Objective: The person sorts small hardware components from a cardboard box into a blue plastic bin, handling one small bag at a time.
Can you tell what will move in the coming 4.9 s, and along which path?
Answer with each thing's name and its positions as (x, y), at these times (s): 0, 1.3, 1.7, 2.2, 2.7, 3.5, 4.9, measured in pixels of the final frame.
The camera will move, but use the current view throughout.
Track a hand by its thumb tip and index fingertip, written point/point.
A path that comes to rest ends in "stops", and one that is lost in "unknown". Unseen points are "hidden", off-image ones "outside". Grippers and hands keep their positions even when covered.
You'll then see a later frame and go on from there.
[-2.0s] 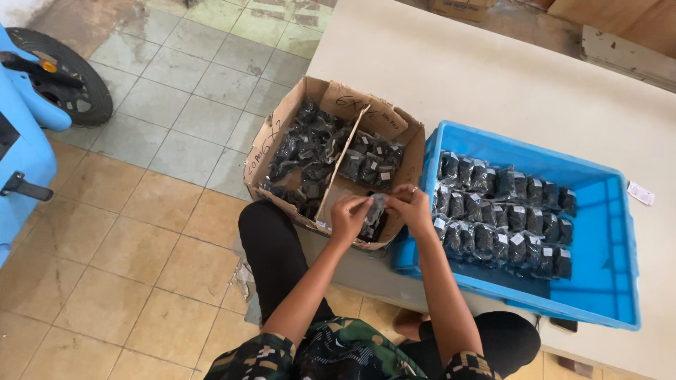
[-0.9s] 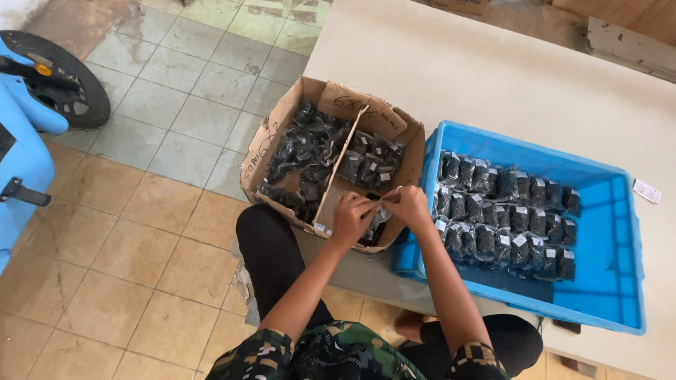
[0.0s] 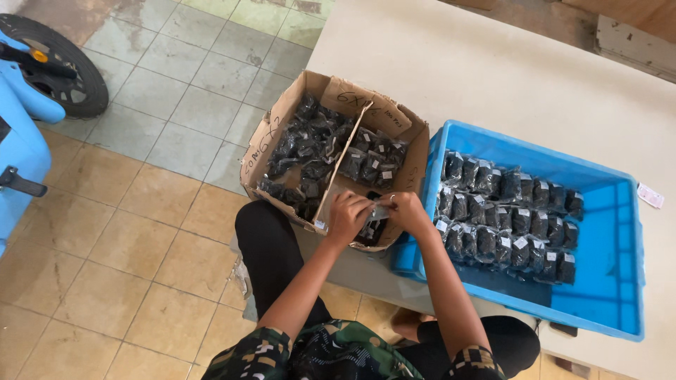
clear bag of black hardware: (377, 213) (352, 206) (352, 202) (353, 202) (358, 211) (376, 209) (376, 218)
small white paper label: hidden hidden hidden hidden (381, 200) (397, 204) hidden
left hand: (374, 203)/(375, 204) (363, 216)/(356, 212) (364, 212)/(356, 210) (362, 216)/(356, 211) (363, 219)/(360, 217) (384, 221)/(373, 217) (388, 232)/(376, 216)
right hand: (382, 211)/(382, 207) (379, 225)/(381, 225) (377, 220)/(378, 223) (377, 214)/(378, 217) (382, 200)/(386, 192) (398, 213)/(410, 188) (379, 224)/(391, 226)

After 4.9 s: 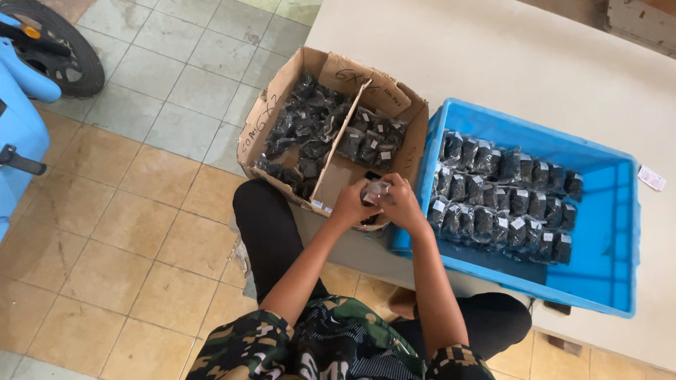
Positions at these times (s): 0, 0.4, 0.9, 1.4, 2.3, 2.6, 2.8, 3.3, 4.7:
clear bag of black hardware: (373, 194) (374, 192) (373, 195) (369, 193) (369, 185) (383, 168) (382, 167) (376, 172) (383, 167)
small white paper label: hidden hidden hidden hidden (370, 189) (381, 173) (378, 169) (374, 179) (383, 167)
left hand: (384, 208)/(373, 193) (379, 208)/(374, 182) (377, 209)/(376, 184) (369, 206)/(369, 183) (377, 181)/(376, 177) (379, 154)/(380, 152) (381, 146)/(382, 148) (376, 153)/(379, 148) (379, 158)/(375, 156)
right hand: (375, 200)/(387, 202) (368, 206)/(374, 196) (368, 203)/(381, 203) (364, 203)/(377, 199) (390, 180)/(387, 169) (399, 158)/(397, 153) (402, 149)/(401, 142) (393, 177)/(398, 154) (398, 160)/(398, 156)

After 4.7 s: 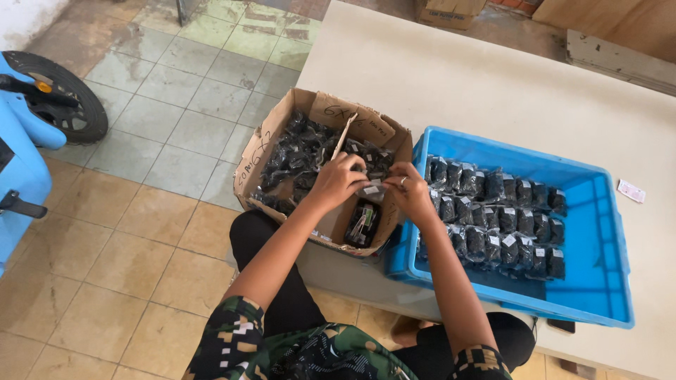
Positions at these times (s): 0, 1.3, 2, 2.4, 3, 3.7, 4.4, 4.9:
clear bag of black hardware: (371, 190) (353, 190) (347, 187) (360, 195) (363, 213) (367, 217) (361, 211) (353, 204)
metal stapler: (362, 224) (358, 227) (363, 205) (408, 175) (384, 192) (385, 194) (401, 187) hidden
small white paper label: (371, 190) (351, 190) (345, 189) (357, 197) hidden hidden (361, 209) (352, 200)
left hand: (367, 182)/(363, 180) (352, 181)/(351, 181) (344, 180)/(344, 180) (361, 189)/(361, 190) (367, 202)/(368, 204) (369, 208)/(370, 211) (361, 199)/(360, 202) (346, 183)/(349, 184)
right hand: (384, 183)/(384, 179) (365, 220)/(364, 219) (362, 201)/(366, 197) (442, 163)/(419, 161) (415, 171)/(391, 180) (416, 178)/(387, 187) (434, 176)/(409, 180) (378, 196)/(366, 192)

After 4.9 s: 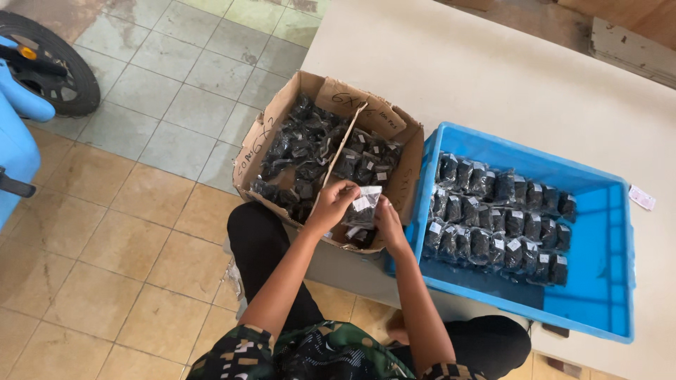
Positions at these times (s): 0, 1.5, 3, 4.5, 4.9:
clear bag of black hardware: (362, 208) (374, 187) (372, 177) (351, 164) (351, 164)
small white paper label: (361, 204) (374, 177) (373, 175) hidden hidden
left hand: (358, 188)/(360, 189) (382, 211)/(370, 189) (372, 188)/(363, 180) (326, 172)/(316, 149) (298, 158)/(287, 134)
right hand: (389, 200)/(375, 193) (379, 208)/(385, 196) (373, 200)/(378, 198) (346, 169)/(358, 147) (305, 154)/(315, 144)

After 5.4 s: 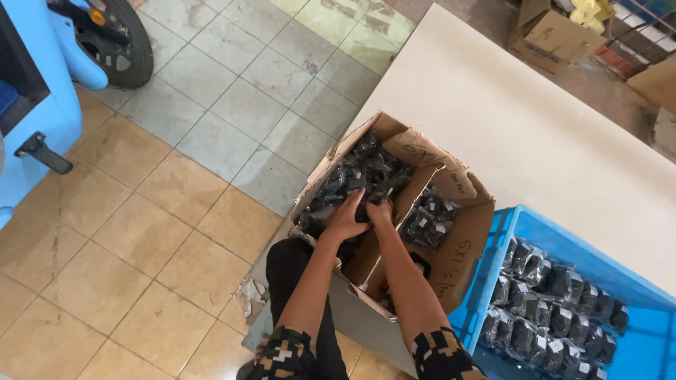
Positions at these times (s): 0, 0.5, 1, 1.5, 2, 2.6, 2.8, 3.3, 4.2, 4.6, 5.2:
clear bag of black hardware: (369, 204) (375, 203) (440, 269) (474, 310) (461, 307) (433, 279) (429, 275) (435, 275) (452, 301) (450, 306) (452, 311)
small white paper label: hidden hidden hidden hidden hidden hidden hidden (435, 274) (448, 300) (454, 298) (455, 301)
left hand: (370, 228)/(366, 188) (373, 222)/(366, 186) (442, 284)/(423, 251) (482, 311)/(480, 300) (468, 298)/(466, 293) (430, 264)/(430, 262) (425, 259)/(425, 258) (430, 258)/(431, 258) (458, 288)/(462, 288) (460, 293)/(464, 293) (463, 296)/(467, 300)
right hand: (362, 201)/(374, 200) (386, 211)/(389, 202) (454, 278)/(477, 267) (482, 304)/(504, 289) (473, 300)/(473, 295) (417, 277)/(410, 273) (398, 291)/(394, 287) (429, 280)/(434, 268) (446, 307)/(453, 296) (455, 309)/(451, 296) (458, 313)/(457, 299)

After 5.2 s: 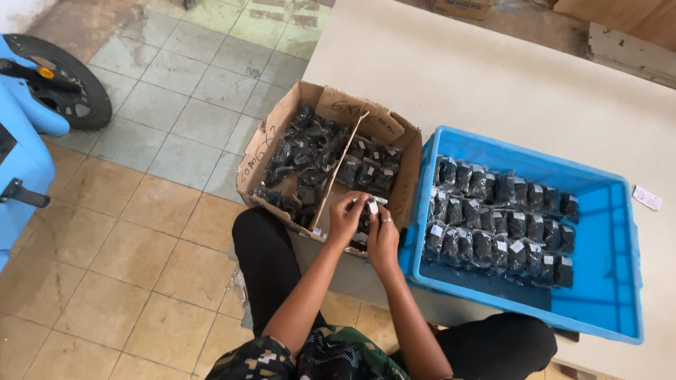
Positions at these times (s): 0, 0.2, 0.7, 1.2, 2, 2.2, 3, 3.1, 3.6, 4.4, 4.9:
clear bag of black hardware: (368, 213) (369, 214) (373, 210) (366, 204) (349, 216) (348, 215) (364, 211) (366, 212) (367, 201) (373, 199) (371, 188)
left hand: (367, 195)/(372, 197) (367, 197)/(372, 198) (371, 196)/(375, 197) (369, 193)/(371, 197) (349, 203)/(348, 217) (344, 191)/(346, 208) (366, 202)/(363, 205) (369, 203)/(367, 205) (366, 190)/(366, 191) (368, 182)/(367, 180) (372, 197)/(371, 188)
right hand: (375, 215)/(376, 207) (376, 217)/(376, 210) (372, 215)/(379, 207) (370, 206)/(372, 185) (380, 201)/(383, 196) (365, 224)/(369, 209) (369, 199)/(369, 197) (377, 193)/(375, 193) (373, 193)/(374, 189) (368, 200)/(363, 196) (379, 198)/(378, 186)

